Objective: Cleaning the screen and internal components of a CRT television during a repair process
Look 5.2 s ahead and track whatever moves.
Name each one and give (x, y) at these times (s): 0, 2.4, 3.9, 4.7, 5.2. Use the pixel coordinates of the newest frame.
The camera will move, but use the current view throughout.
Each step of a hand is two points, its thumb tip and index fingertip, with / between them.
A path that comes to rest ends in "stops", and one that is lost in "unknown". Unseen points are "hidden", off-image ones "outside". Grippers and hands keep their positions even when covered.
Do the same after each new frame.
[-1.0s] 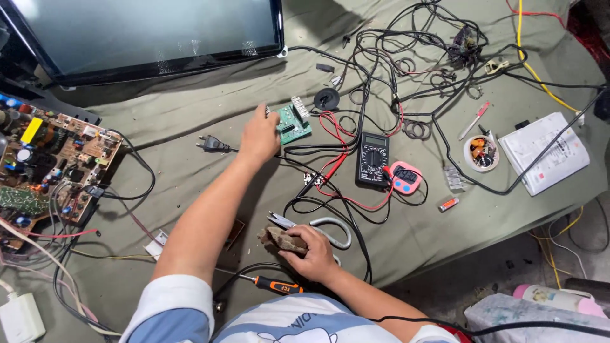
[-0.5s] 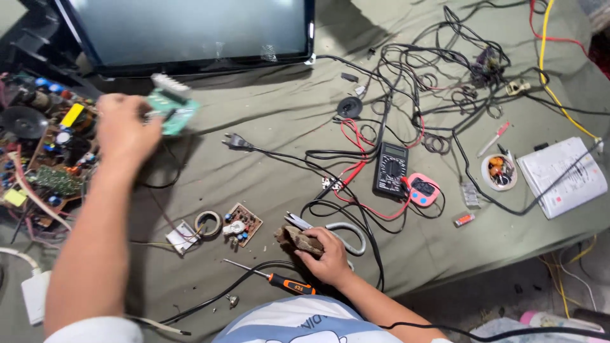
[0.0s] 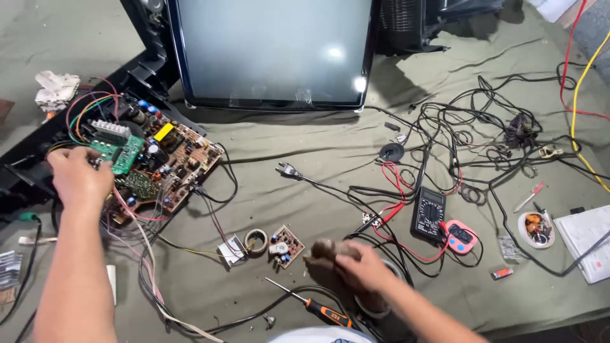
green circuit board with metal heatsinks: (115, 150) (109, 169) stops
brown patterned cleaning cloth: (331, 252) (337, 43) (321, 221) (301, 225) (310, 225)
left hand: (107, 162)/(99, 159) (264, 99)/(232, 38) (293, 212)/(302, 212) (274, 217)/(272, 214) (291, 244)/(289, 212)
right hand: (337, 258)/(334, 249) (305, 46)/(291, 49) (353, 198)/(351, 192) (332, 226)/(338, 217) (354, 214)/(354, 212)

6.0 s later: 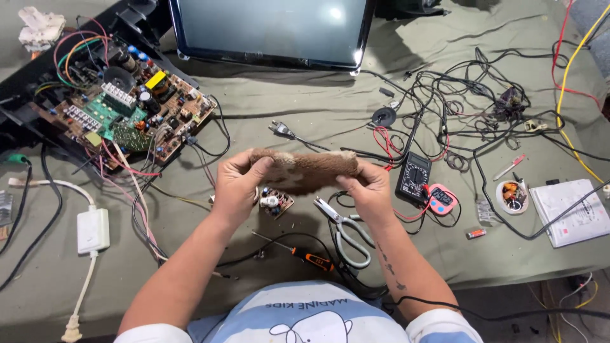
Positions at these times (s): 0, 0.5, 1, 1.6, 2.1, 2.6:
brown patterned cleaning cloth: (305, 170) (321, 173) (308, 140) outside (284, 40) (289, 3)
left hand: (273, 159)/(275, 156) (300, 171)/(295, 145) (285, 107)/(280, 108) (266, 62)/outside (237, 51)/outside (267, 62)/outside
right hand: (333, 176)/(337, 170) (373, 140)/(346, 138) (332, 121)/(309, 125) outside (278, 73)/(261, 40) (250, 19)/outside

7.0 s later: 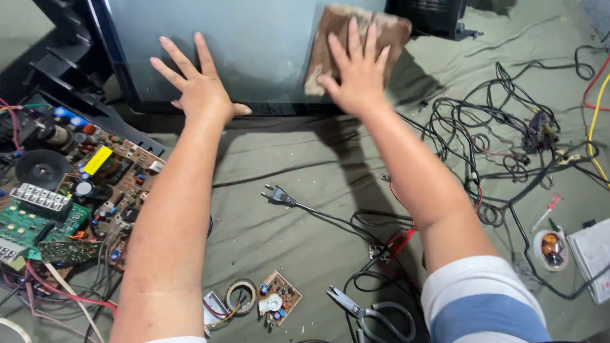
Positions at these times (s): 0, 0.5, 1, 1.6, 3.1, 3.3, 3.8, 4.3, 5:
brown patterned cleaning cloth: (356, 52) (326, 29) (336, 48) hidden hidden hidden hidden (336, 32) (382, 23)
left hand: (252, 111)/(195, 35) (251, 112)/(196, 40) (189, 109)/(116, 41) (191, 112)/(119, 42) (182, 118)/(113, 42) (186, 117)/(116, 44) (185, 119)/(117, 45) (186, 117)/(116, 44) (181, 116)/(111, 44)
right hand: (318, 80)/(330, 35) (285, 41)/outside (296, 72)/(310, 24) unknown

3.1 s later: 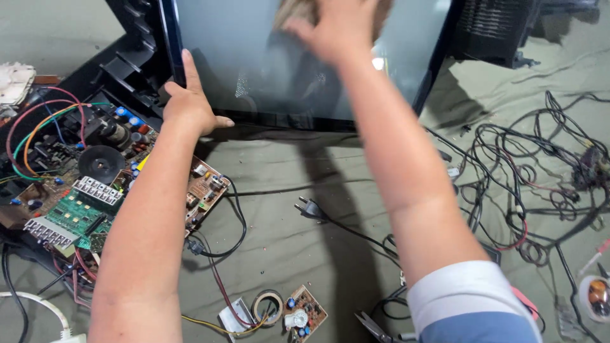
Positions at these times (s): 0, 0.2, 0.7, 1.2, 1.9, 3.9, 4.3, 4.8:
brown patterned cleaning cloth: hidden hidden hidden (389, 53) (437, 48) hidden (372, 71) (343, 134)
left hand: (232, 125)/(182, 51) (236, 124)/(185, 54) (235, 126)/(185, 54) (235, 124)/(184, 53) (231, 122)/(180, 53) (236, 120)/(188, 57) (233, 122)/(185, 59) (296, 122)/(286, 79)

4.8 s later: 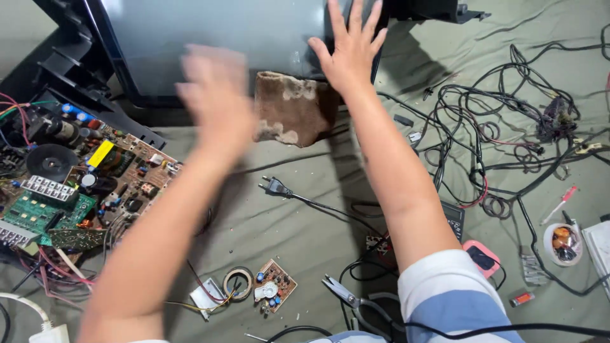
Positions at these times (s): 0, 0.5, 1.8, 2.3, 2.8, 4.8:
brown patterned cleaning cloth: (294, 109) (203, 24) (176, 83) (277, 14) hidden hidden
left hand: (245, 101)/(225, 57) (253, 42)/outside (225, 80)/(171, 51) (305, 24)/outside unknown
right hand: (308, 41)/(328, 1) (326, 34)/(359, 0) (327, 34)/(359, 2) (333, 40)/(363, 5) (335, 38)/(365, 3) (339, 38)/(371, 8)

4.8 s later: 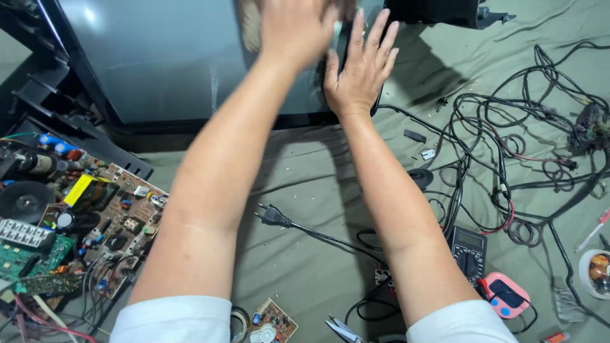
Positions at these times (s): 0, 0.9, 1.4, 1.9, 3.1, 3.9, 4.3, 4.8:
brown patterned cleaning cloth: hidden (225, 93) (103, 83) (140, 117) hidden (239, 136) stops
right hand: (328, 48)/(362, 13) (330, 47)/(367, 13) (332, 45)/(368, 13) (333, 44)/(370, 12) (329, 47)/(367, 14) (330, 46)/(366, 14) (317, 70)/(343, 36) (172, 329)/(156, 330)

